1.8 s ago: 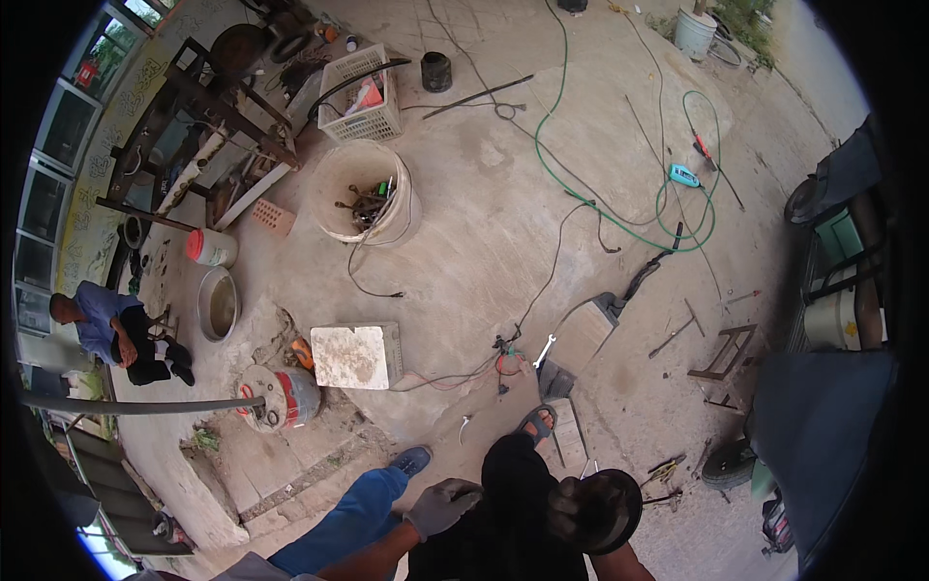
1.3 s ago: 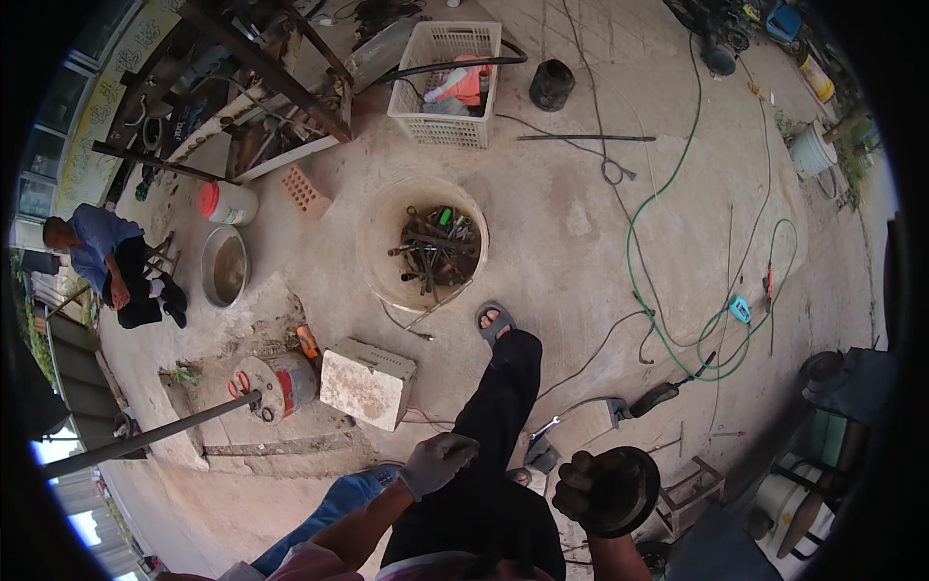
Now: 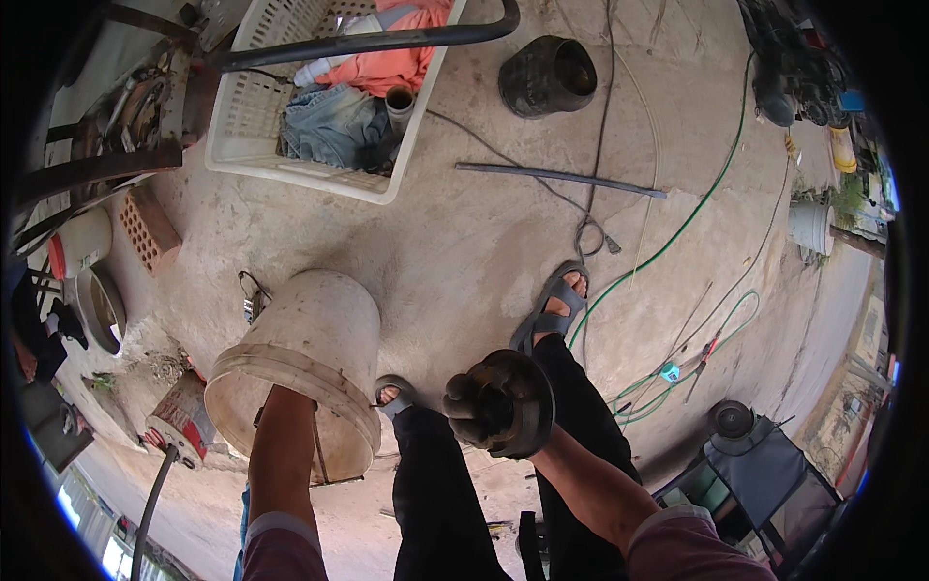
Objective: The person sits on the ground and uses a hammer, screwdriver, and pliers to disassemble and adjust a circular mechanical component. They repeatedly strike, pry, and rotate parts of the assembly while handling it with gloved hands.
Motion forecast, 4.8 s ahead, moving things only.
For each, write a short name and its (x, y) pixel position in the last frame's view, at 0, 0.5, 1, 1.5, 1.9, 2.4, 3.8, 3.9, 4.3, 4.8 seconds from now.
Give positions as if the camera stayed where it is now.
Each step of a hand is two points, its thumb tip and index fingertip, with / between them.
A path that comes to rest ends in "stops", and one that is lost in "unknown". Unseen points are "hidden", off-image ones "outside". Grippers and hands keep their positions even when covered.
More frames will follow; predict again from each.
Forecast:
round black brake plate assembly: (512, 404) (549, 369) (598, 333) (651, 305) (665, 288) (675, 283) (613, 294) (603, 295) (575, 297) (569, 296)
green-handled screwdriver: hidden hidden (324, 426) (597, 81) (558, 57) (555, 58) (696, 243) (672, 257) (606, 273) (600, 267)
left hand: (303, 336)/(296, 331) (276, 365)/(268, 353) (314, 454)/(282, 410) (577, 100)/(568, 86) (556, 63)/(533, 50) (556, 64)/(532, 48) (611, 330)/(603, 269) (579, 343)/(585, 281) (503, 359)/(546, 308) (500, 365)/(519, 297)
right hand: (489, 374)/(491, 393) (524, 346)/(523, 356) (591, 288)/(591, 304) (640, 267)/(637, 268) (654, 253)/(655, 251) (668, 255)/(650, 244) (645, 266)/(586, 246) (637, 272)/(578, 246) (612, 277)/(555, 247) (603, 272)/(544, 247)

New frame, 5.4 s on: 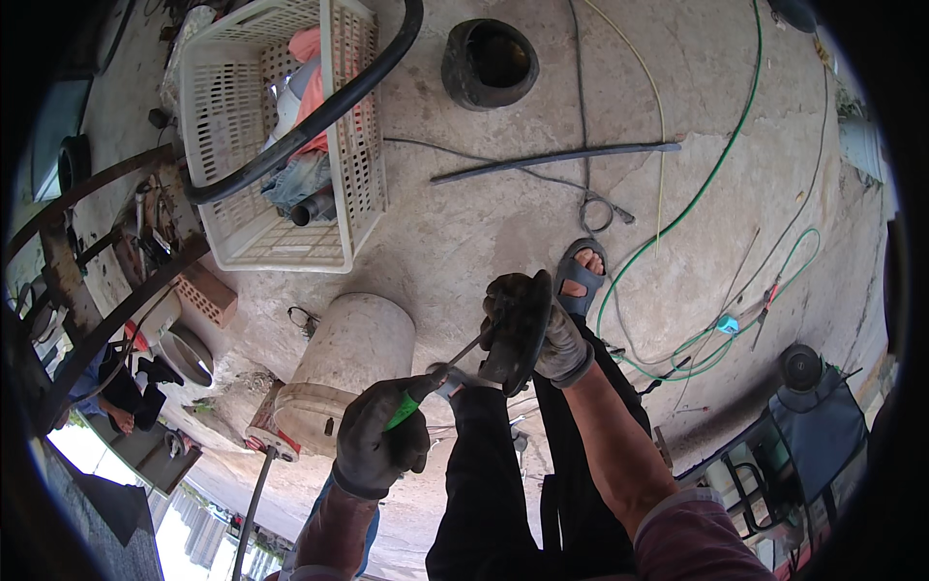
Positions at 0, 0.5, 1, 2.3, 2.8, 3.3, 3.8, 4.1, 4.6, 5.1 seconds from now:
round black brake plate assembly: (521, 333) (516, 335) (511, 341) (477, 348) (465, 355) stops
green-handled screwdriver: (433, 381) (437, 379) (429, 376) (406, 406) (398, 416) (401, 407) (397, 405) (389, 411) (385, 403) (376, 406)
left hand: (389, 395)/(431, 384) (406, 405)/(415, 371) (414, 401)/(404, 368) (397, 443)/(383, 403) (391, 452)/(388, 416) (394, 446)/(391, 410) (385, 440)/(398, 406) (380, 449)/(390, 418) (361, 430)/(362, 401) (330, 416)/(373, 415)
right hand: (554, 310)/(496, 280) (547, 310)/(491, 285) (537, 314)/(488, 306) (507, 337)/(476, 298) (491, 352)/(479, 301) (476, 361)/(477, 308) (476, 358)/(475, 315) (466, 363)/(472, 301) stops

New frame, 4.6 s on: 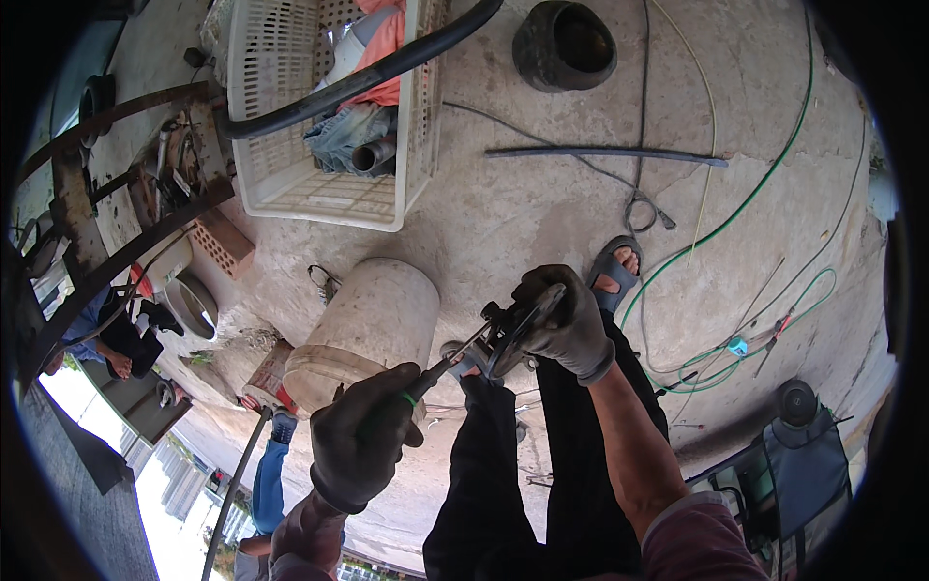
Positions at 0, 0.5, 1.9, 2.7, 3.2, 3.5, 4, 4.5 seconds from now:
green-handled screwdriver: (431, 376) (413, 379) (427, 394) (424, 376) (427, 371) (428, 374) (449, 356) (452, 366)
left hand: (401, 404)/(405, 372) (362, 385)/(406, 387) (416, 433)/(428, 390) (411, 410)/(401, 375) (414, 398)/(407, 365) (409, 404)/(399, 369) (439, 377)/(430, 346) (448, 397)/(442, 365)
right hand: (515, 346)/(529, 282) (517, 348)/(531, 279) (507, 346)/(523, 285) (529, 328)/(525, 279) (547, 311)/(514, 281) (530, 321)/(504, 284) (544, 302)/(502, 298) (545, 316)/(503, 307)

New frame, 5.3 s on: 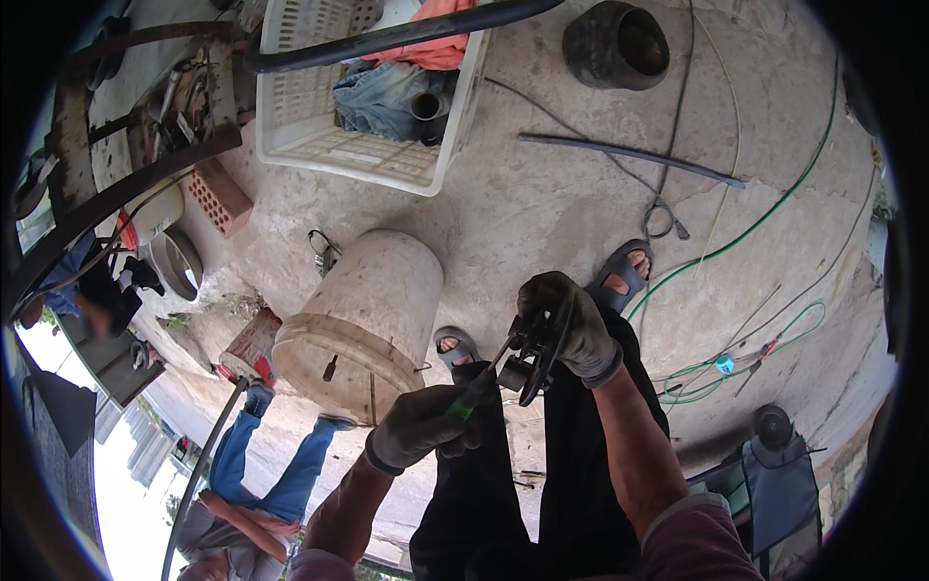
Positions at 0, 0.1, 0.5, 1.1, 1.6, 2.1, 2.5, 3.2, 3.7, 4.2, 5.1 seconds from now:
round black brake plate assembly: (539, 346) (538, 347) (521, 349) (508, 345) (504, 341) (513, 336) (519, 332) (522, 325) (524, 328) (522, 331) (513, 342)
green-handled screwdriver: (480, 383) (476, 391) (443, 399) (445, 391) (424, 391) (437, 389) (445, 407) (442, 390) (446, 391) (439, 397) (410, 400)
left hand: (458, 422)/(480, 395) (452, 429)/(473, 402) (432, 447)/(441, 410) (421, 429)/(443, 397) (392, 431)/(410, 398) (400, 413)/(422, 382) (413, 419)/(441, 401) (412, 421)/(417, 387) (426, 424)/(425, 386) (421, 441)/(424, 399) (368, 411)/(395, 406)
right hand: (560, 340)/(531, 287) (555, 339)/(532, 288) (581, 315)/(542, 284) (541, 323)/(530, 290) (527, 335)/(529, 282) (509, 358)/(526, 285) (511, 353)/(535, 283) (512, 349)/(538, 276) (515, 352)/(541, 278) (514, 355)/(539, 281) (506, 366)/(530, 295)

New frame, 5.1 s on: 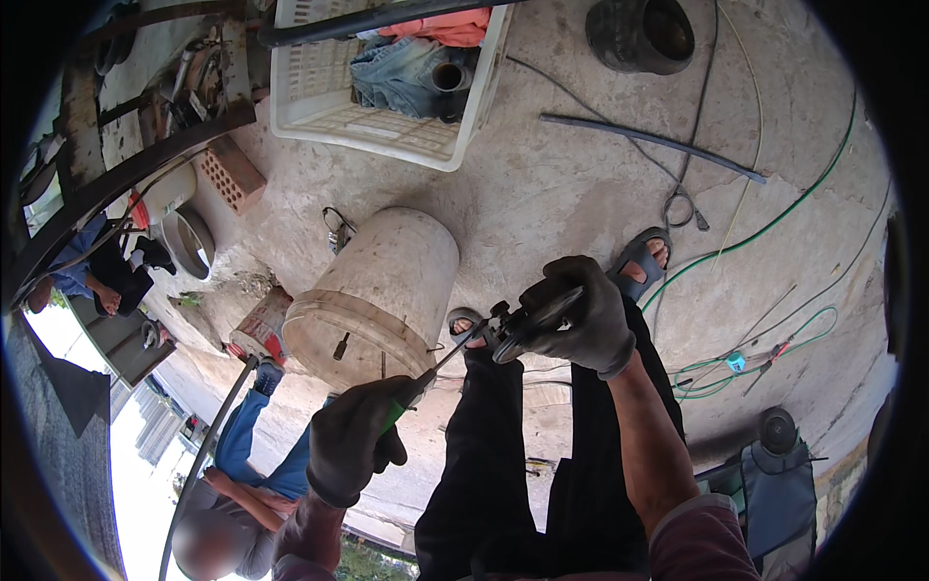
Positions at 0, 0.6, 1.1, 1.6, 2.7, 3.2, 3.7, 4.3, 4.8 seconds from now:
round black brake plate assembly: (530, 324) (549, 311) (574, 322) (580, 331) (572, 332) (499, 467) (390, 494) (374, 514) (385, 541)
green-handled screwdriver: (422, 381) (425, 387) (492, 381) (479, 366) (431, 408) (371, 486) (467, 508) (543, 511) (522, 500)
left hand: (378, 391)/(407, 386) (387, 408)/(405, 389) (448, 413)/(453, 371) (453, 395)/(452, 357) (421, 439)/(431, 399) (405, 500)/(411, 473) (495, 509)/(495, 498) (543, 512)/(549, 502) (513, 505)/(518, 497)
right hand: (522, 349)/(549, 277) (553, 307)/(559, 261) (590, 272)/(552, 278) (588, 267)/(534, 291) (575, 287)/(552, 303) (491, 423)/(475, 448) (358, 452)/(377, 481) (390, 514)/(406, 503) (387, 535)/(401, 540)

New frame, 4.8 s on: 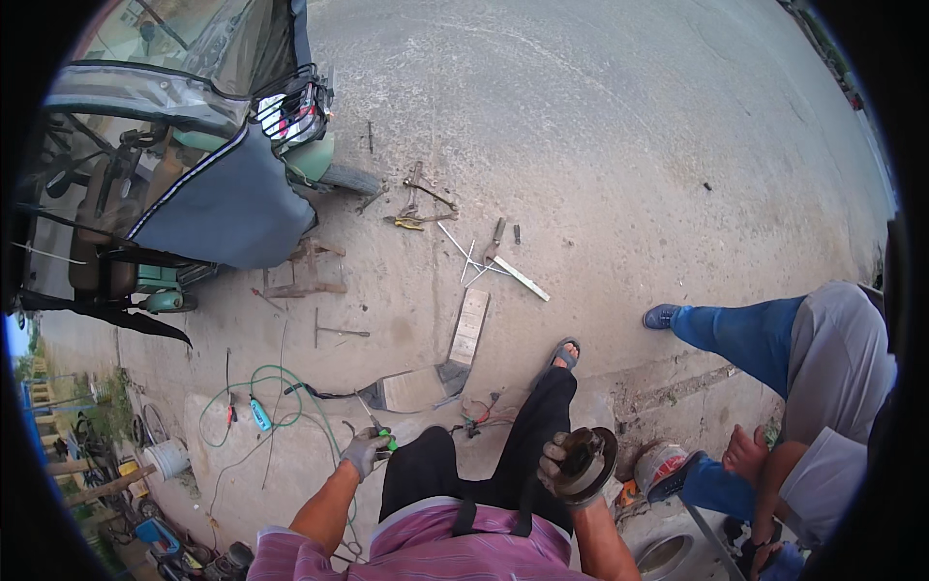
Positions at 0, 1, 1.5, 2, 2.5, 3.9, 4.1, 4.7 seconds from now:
round black brake plate assembly: (584, 463) (490, 194) (496, 200) (460, 241) (472, 241) (475, 246) stops
green-handled screwdriver: (380, 431) (448, 349) (488, 328) (473, 342) (468, 329) (478, 281) stops
left hand: (387, 438)/(387, 431) (452, 340)/(451, 342) (487, 317)/(488, 322) (477, 333)/(480, 344) (459, 320)/(459, 323) (455, 277)/(455, 254) (468, 291)/(462, 258) (470, 289)/(466, 253)
right hand: (593, 431)/(564, 431) (475, 173)/(473, 209) (478, 194)/(485, 212) (447, 243)/(455, 250) (461, 244)/(468, 251) (464, 248)/(463, 259) (470, 248)/(459, 256) (489, 242)/(468, 255)

